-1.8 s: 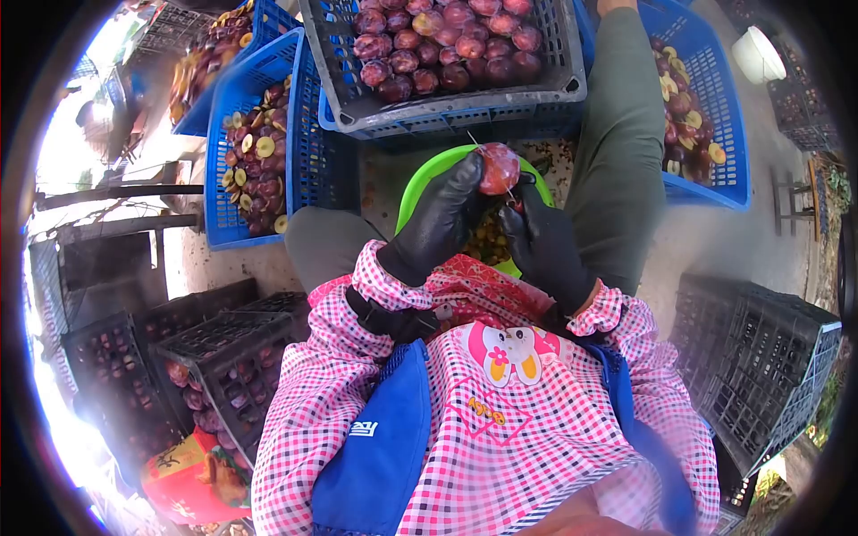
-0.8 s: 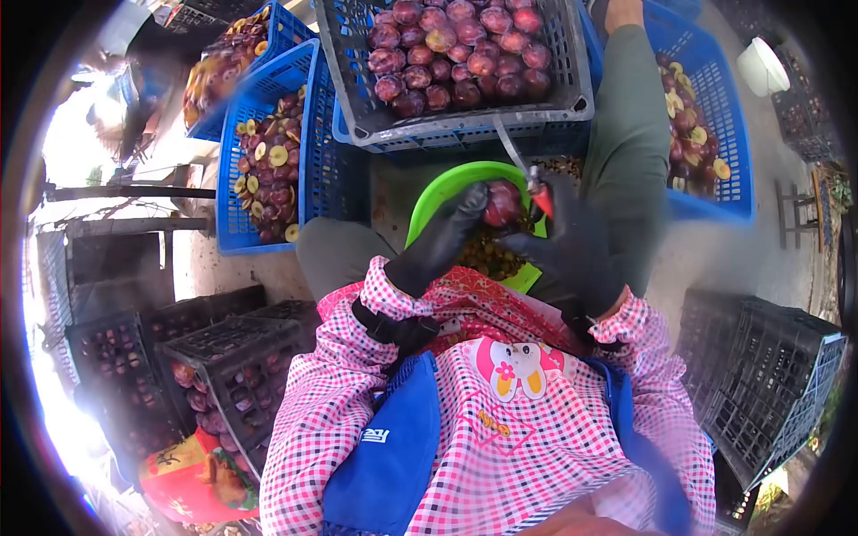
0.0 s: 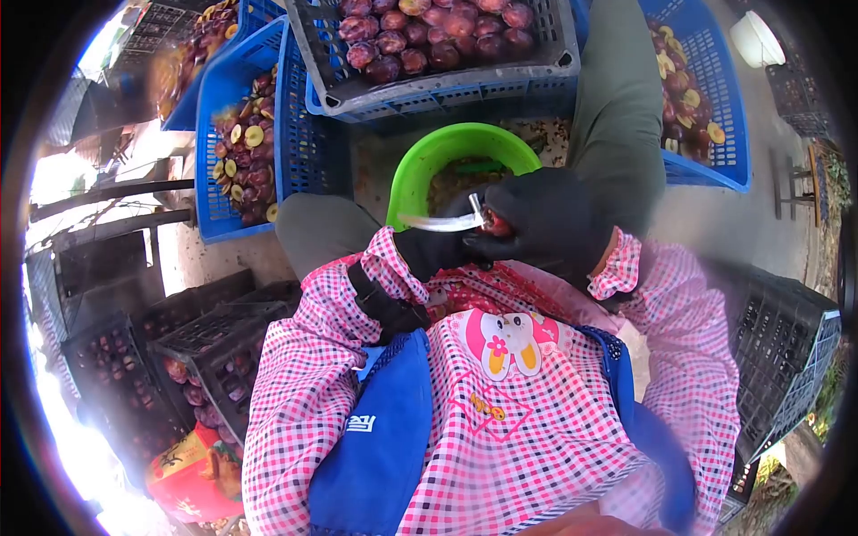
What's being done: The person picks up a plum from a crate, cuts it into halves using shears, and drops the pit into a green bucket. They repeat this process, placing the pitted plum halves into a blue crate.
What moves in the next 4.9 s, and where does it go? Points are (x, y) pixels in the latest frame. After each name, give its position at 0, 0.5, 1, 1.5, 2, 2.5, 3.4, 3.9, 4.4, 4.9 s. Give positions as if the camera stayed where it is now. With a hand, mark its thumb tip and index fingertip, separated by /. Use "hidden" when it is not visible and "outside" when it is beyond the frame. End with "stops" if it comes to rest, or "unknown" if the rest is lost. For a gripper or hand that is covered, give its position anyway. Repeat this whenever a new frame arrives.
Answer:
red-handled curved knife: (469, 221) (572, 104) (467, 186) (721, 58) (680, 78) (543, 115) (501, 162) (504, 158) (497, 165) (502, 167)
red-purple plum: (493, 225) (484, 165) (478, 157) hidden hidden hidden hidden hidden hidden hidden
red-purple plum: (361, 55) (361, 55) (361, 55) (361, 55) (408, 78) (480, 123) (486, 156) (472, 143) (482, 147) (488, 146)
left hand: (498, 210)/(516, 196) (476, 168)/(497, 140) (469, 172)/(496, 157) (302, 58)/(287, 42) (374, 51)/(371, 47) (457, 117)/(499, 114) (477, 155)/(493, 144) (468, 148)/(480, 130) (478, 154)/(484, 132) (495, 160)/(488, 121)
right hand: (481, 241)/(497, 199) (550, 134)/(542, 116) (481, 217)/(489, 170) (683, 55)/(699, 51) (659, 86)/(668, 76) (546, 147)/(536, 126) (505, 188)/(516, 173) (510, 191)/(517, 181) (498, 193)/(509, 182) (499, 196)/(504, 170)

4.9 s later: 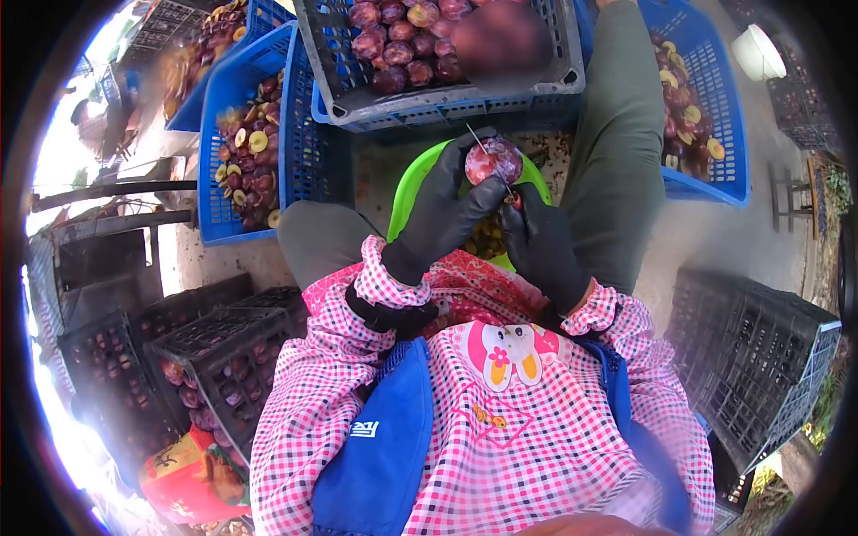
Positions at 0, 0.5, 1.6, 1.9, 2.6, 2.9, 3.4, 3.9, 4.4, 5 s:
red-handled curved knife: (505, 184) (503, 183) (498, 190) (505, 193) (658, 102) (717, 88) (642, 100) (553, 133) (523, 155) (544, 156)
red-purple plum: (493, 163) (489, 163) (507, 210) (501, 229) hidden hidden hidden hidden hidden hidden
red-purple plum: (389, 80) (389, 80) (389, 80) (389, 80) (389, 80) (389, 80) (453, 62) (475, 156) (493, 170) (471, 144)
left hand: (500, 177)/(494, 138) (495, 184)/(488, 145) (509, 206)/(522, 211) (507, 199)/(529, 225) (302, 139)/(332, 140) (363, 66)/(343, 51) (434, 55)/(453, 60) (445, 135)/(486, 136) (466, 151)/(510, 154) (441, 135)/(475, 120)
right hand: (501, 212)/(507, 186) (501, 213)/(508, 193) (487, 228)/(517, 195) (497, 248)/(501, 213) (614, 113)/(637, 100) (688, 86)/(692, 85) (606, 116)/(616, 100) (538, 164)/(531, 157) (522, 174)/(533, 157) (539, 184)/(535, 178)

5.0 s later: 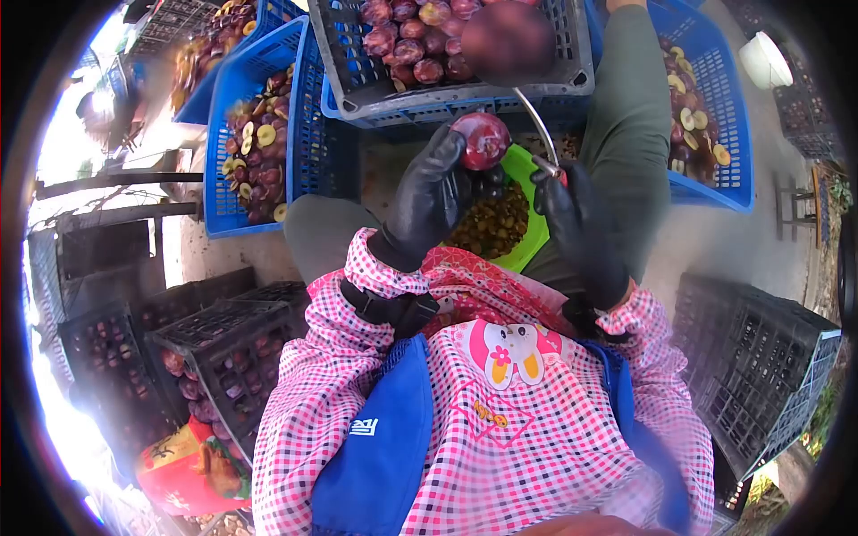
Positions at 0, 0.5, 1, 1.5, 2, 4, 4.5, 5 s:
red-handled curved knife: (552, 155) (516, 180) (515, 182) (511, 182) (509, 182) (605, 119) (537, 141) (545, 106)
red-purple plum: (480, 141) (491, 158) (496, 162) (500, 163) (494, 161) (486, 191) (484, 216) (489, 246)
left hand: (450, 131)/(484, 118) (460, 153)/(491, 140) (494, 162)/(500, 150) (484, 159)/(503, 152) (498, 174)/(492, 139) (482, 163)/(503, 201) (512, 231)/(508, 179) (501, 195)/(520, 197)
right hand: (547, 183)/(542, 177) (516, 210)/(526, 204) (511, 208)/(524, 202) (510, 208)/(518, 189) (506, 211)/(515, 196) (605, 167)/(591, 150) (521, 190)/(532, 149) (522, 147)/(533, 118)

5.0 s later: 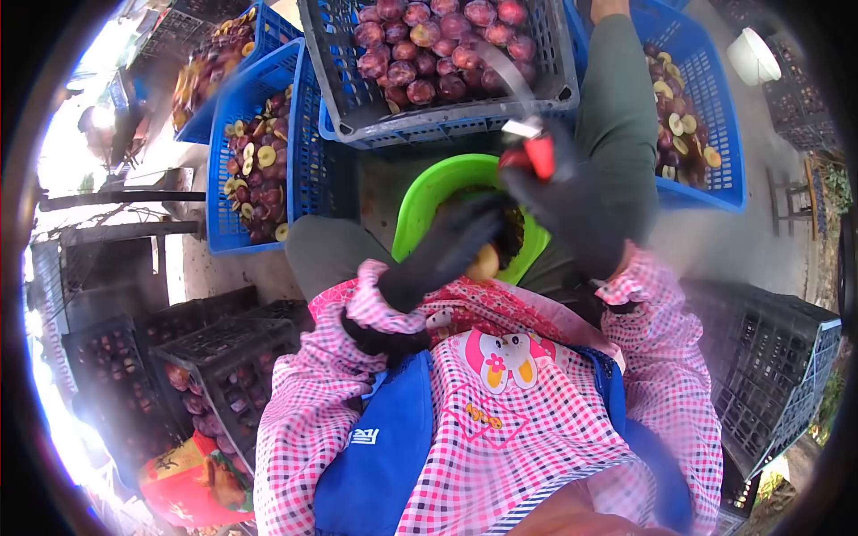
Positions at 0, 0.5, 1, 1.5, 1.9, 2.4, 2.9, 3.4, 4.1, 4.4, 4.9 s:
red-handled curved knife: (530, 123) (673, 57) (589, 92) (513, 176) (501, 189) (507, 186) (503, 194) (504, 193) (502, 198) (529, 169) (512, 190)
red-purple plum: (373, 63) (399, 54) (425, 47) (483, 182) (484, 187) (476, 170) (487, 175) (489, 170) (487, 178) (484, 184) (513, 216)
left hand: (491, 211)/(510, 212) (382, 55)/(375, 40) (431, 59)/(429, 55) (459, 167)/(492, 162) (479, 178)/(498, 178) (473, 177)/(480, 155) (485, 184)/(483, 159) (478, 173)/(492, 153) (496, 196)/(486, 156) (462, 173)/(493, 170) (496, 191)/(518, 198)
right hand: (508, 164)/(518, 136) (653, 67)/(660, 56) (588, 123)/(585, 112) (515, 203)/(521, 198) (502, 210)/(514, 202) (508, 215)/(516, 205) (499, 219)/(508, 208) (498, 219)/(507, 198) (496, 224)/(502, 208) (497, 219)/(525, 185) (487, 237)/(520, 196)

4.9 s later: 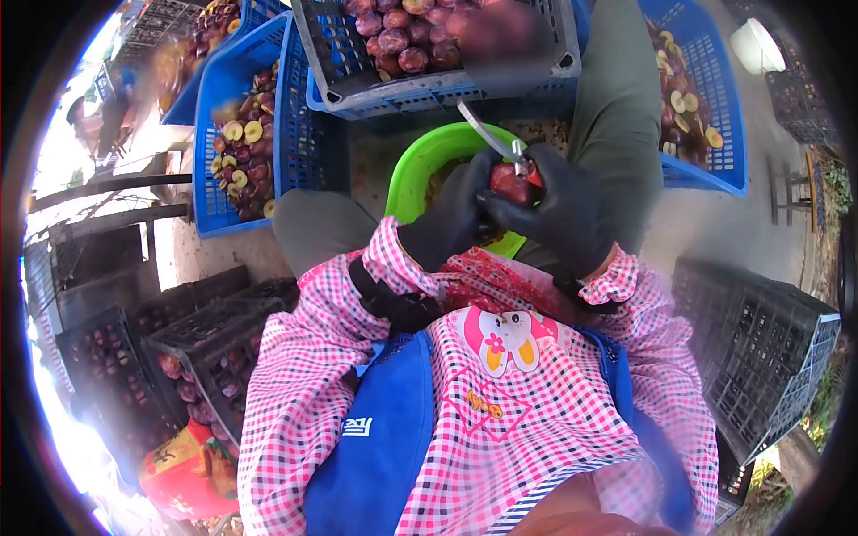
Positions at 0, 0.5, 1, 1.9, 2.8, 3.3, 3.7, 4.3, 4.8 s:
red-handled curved knife: (512, 157) (540, 118) (523, 121) (648, 56) (517, 143) (511, 148) (517, 155) (505, 158) (507, 165)
red-purple plum: (512, 185) (505, 179) (457, 226) hidden hidden hidden hidden hidden hidden
red-purple plum: (393, 40) (393, 40) (393, 40) hidden (492, 148) (493, 152) (483, 130) (493, 137) (491, 140)
left hand: (494, 159)/(517, 166) (490, 144)/(520, 186) (455, 137)/(494, 161) (393, 41)/(401, 36) (457, 126)/(503, 132) (477, 136)/(505, 142) (481, 137)/(488, 113) (475, 132)/(511, 129) (500, 153)/(496, 126)
right hand: (485, 206)/(520, 164) (542, 149)/(536, 143) (504, 165)/(532, 122) (641, 78)/(643, 64) (517, 172)/(527, 172) (514, 168)/(514, 171) (521, 184)/(524, 182) (501, 187)/(511, 179) (505, 196)/(509, 178)

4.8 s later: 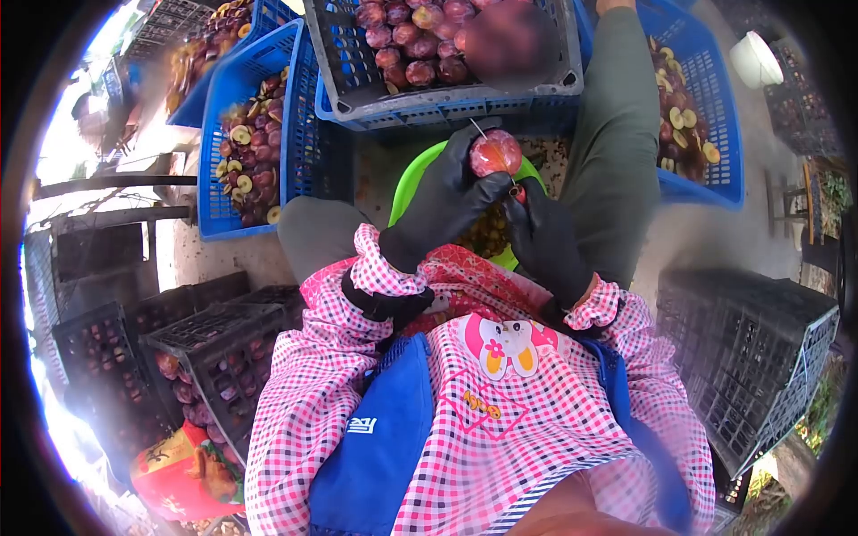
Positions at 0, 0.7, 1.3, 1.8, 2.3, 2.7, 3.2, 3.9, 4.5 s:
red-handled curved knife: (509, 178) (528, 144) (477, 241) (523, 157) (734, 72) (679, 86) (564, 107) (509, 168) (532, 162)
red-purple plum: (496, 154) (513, 179) (504, 241) (497, 210) hidden hidden hidden hidden hidden
red-purple plum: (420, 72) (420, 72) (420, 72) (420, 72) (420, 72) (447, 92) (495, 131) (490, 171) (485, 146)
left hand: (504, 167)/(500, 140) (487, 157)/(518, 165) (498, 195)/(523, 211) (480, 178)/(520, 177) (290, 55)/(273, 43) (421, 74)/(422, 59) (455, 135)/(479, 126) (463, 145)/(508, 163) (460, 139)/(484, 121)
right hand: (507, 208)/(512, 191) (502, 195)/(541, 159) (492, 260)/(508, 225) (512, 220)/(521, 164) (704, 81)/(712, 62) (655, 93)/(660, 88) (559, 136)/(536, 135) (506, 194)/(520, 187) (535, 192)/(522, 210)

